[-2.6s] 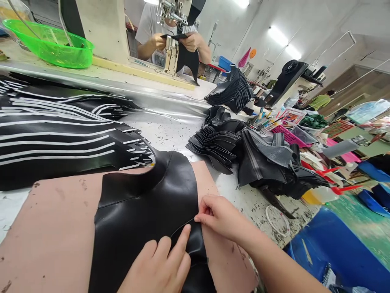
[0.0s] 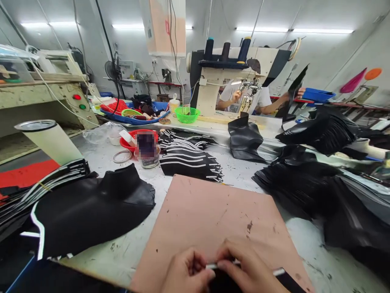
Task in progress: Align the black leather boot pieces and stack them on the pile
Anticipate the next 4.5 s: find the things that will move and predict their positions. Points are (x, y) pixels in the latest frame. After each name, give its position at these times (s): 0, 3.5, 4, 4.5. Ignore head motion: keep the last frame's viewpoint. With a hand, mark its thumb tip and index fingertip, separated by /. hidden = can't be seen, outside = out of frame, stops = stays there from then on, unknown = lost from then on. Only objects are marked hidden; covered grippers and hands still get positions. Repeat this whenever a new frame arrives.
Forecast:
stack of black leather pieces: (291, 186) (296, 192) (326, 134) (258, 201)
right hand: (219, 261)/(217, 269) (321, 171)/(319, 171) (333, 170)/outside (272, 236)/(259, 224)

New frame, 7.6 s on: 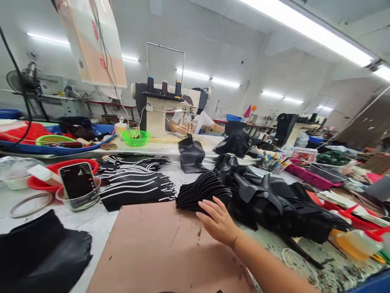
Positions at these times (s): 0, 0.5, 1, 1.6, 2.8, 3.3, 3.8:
stack of black leather pieces: (204, 192) (205, 194) (208, 201) stops
curved black leather panel: hidden (217, 213) (212, 241) outside outside (193, 288) (190, 280)
right hand: (205, 216)/(199, 214) (196, 212)/(194, 217) (200, 236)/(202, 240) outside outside/(158, 292) (210, 245)/(203, 267) (195, 275)/(189, 242)

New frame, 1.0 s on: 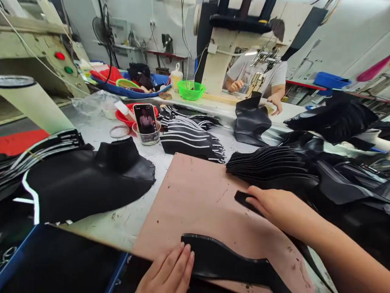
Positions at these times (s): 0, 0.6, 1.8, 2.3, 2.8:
narrow taped black leather strip: (230, 264) (213, 266) (215, 263) (219, 267) (234, 268)
curved black leather panel: (268, 213) (226, 245) (233, 250) (239, 239) (234, 230)
left hand: (185, 276)/(194, 259) (187, 273)/(195, 258) (194, 265)/(200, 242) (207, 279)/(206, 237) (205, 280)/(208, 236)
right hand: (252, 202)/(252, 205) (190, 229)/(193, 233) (200, 229)/(202, 223) (277, 218)/(251, 229) (247, 233)/(237, 201)

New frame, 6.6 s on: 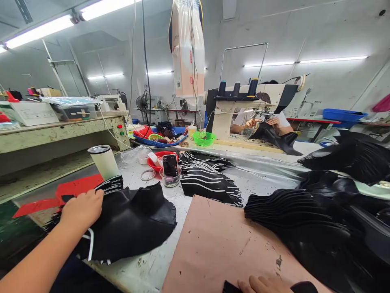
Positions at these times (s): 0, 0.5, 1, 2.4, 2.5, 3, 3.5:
large taped black leather vamp: (131, 220) (210, 198) (236, 236) (230, 239) (231, 239) (222, 240) (221, 242)
left hand: (104, 192)/(101, 203) (180, 151)/(179, 149) (211, 272)/(206, 267) (206, 276)/(202, 272) (205, 278)/(201, 272) (188, 274)/(185, 271) (185, 274)/(186, 267)

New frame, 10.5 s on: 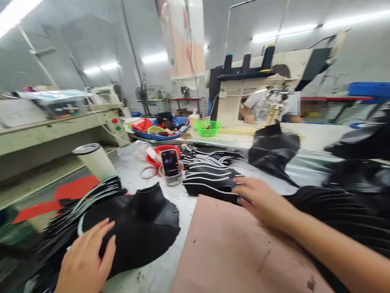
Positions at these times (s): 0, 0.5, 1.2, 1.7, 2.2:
left hand: (111, 243)/(114, 223) (105, 204)/(98, 210) (208, 285)/(207, 281) outside outside
right hand: (240, 195)/(233, 193) (224, 237)/(214, 235) (246, 289)/outside outside outside

